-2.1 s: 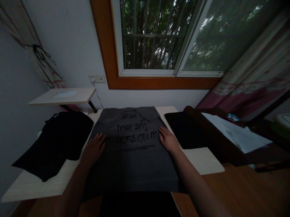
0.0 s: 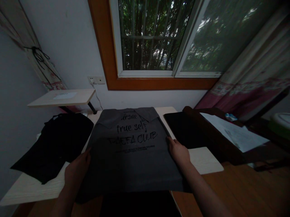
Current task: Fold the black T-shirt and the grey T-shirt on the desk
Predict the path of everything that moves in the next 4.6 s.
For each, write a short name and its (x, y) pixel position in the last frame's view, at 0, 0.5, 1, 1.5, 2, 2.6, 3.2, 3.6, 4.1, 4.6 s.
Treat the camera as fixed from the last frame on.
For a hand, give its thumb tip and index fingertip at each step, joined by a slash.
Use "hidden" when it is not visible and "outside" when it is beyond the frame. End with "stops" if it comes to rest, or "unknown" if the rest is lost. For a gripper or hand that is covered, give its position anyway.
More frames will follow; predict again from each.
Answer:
grey printed T-shirt: (131, 146) (131, 148) (131, 148) (132, 154) (131, 157) stops
left hand: (88, 155)/(89, 148) (86, 159)/(86, 150) (96, 134)/(94, 129) (92, 144)/(92, 137) (94, 141)/(93, 134) (92, 144)/(93, 135) (116, 135)/(117, 129) (119, 137)/(119, 130) (115, 127)/(113, 121) (116, 122)/(112, 117)
right hand: (171, 143)/(168, 138) (173, 146)/(170, 138) (164, 129)/(162, 123) (169, 137)/(165, 129) (166, 134)/(164, 126) (168, 136)/(166, 128) (159, 126)/(161, 122) (157, 129)/(157, 124) (144, 123)/(145, 118) (143, 118)/(145, 113)

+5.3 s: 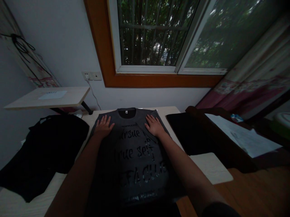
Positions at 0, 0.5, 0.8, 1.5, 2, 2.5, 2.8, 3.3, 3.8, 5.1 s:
left hand: (113, 124)/(109, 117) (113, 126)/(109, 120) (113, 128)/(109, 121) (111, 138)/(110, 130) (94, 155)/(97, 144) (94, 155)/(98, 145) (97, 154)/(102, 144) (97, 152)/(99, 142) (118, 135)/(121, 133) (133, 120)/(121, 116)
right hand: (145, 124)/(146, 118) (148, 130)/(147, 123) (150, 134)/(148, 127) (154, 143)/(151, 136) (167, 133)/(166, 128) (165, 129)/(167, 123) (167, 128)/(169, 125) (166, 129)/(168, 131) (151, 136)/(148, 124) (148, 145)/(148, 144)

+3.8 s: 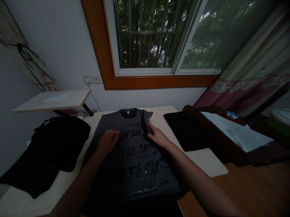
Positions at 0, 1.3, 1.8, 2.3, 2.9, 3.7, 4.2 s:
grey printed T-shirt: (131, 165) (127, 165) (123, 164) (118, 164) (115, 163) (113, 162) (111, 164)
left hand: (118, 134)/(120, 132) (132, 119)/(121, 116) (119, 114)/(112, 108) (107, 116)/(102, 111) (107, 124)/(101, 117) (102, 119)/(96, 112) (102, 122)/(96, 115)
right hand: (149, 134)/(146, 123) (146, 142)/(146, 141) (127, 141)/(127, 139) (106, 149)/(104, 145) (114, 172)/(120, 167) (93, 183)/(89, 168) (110, 153)/(106, 152)

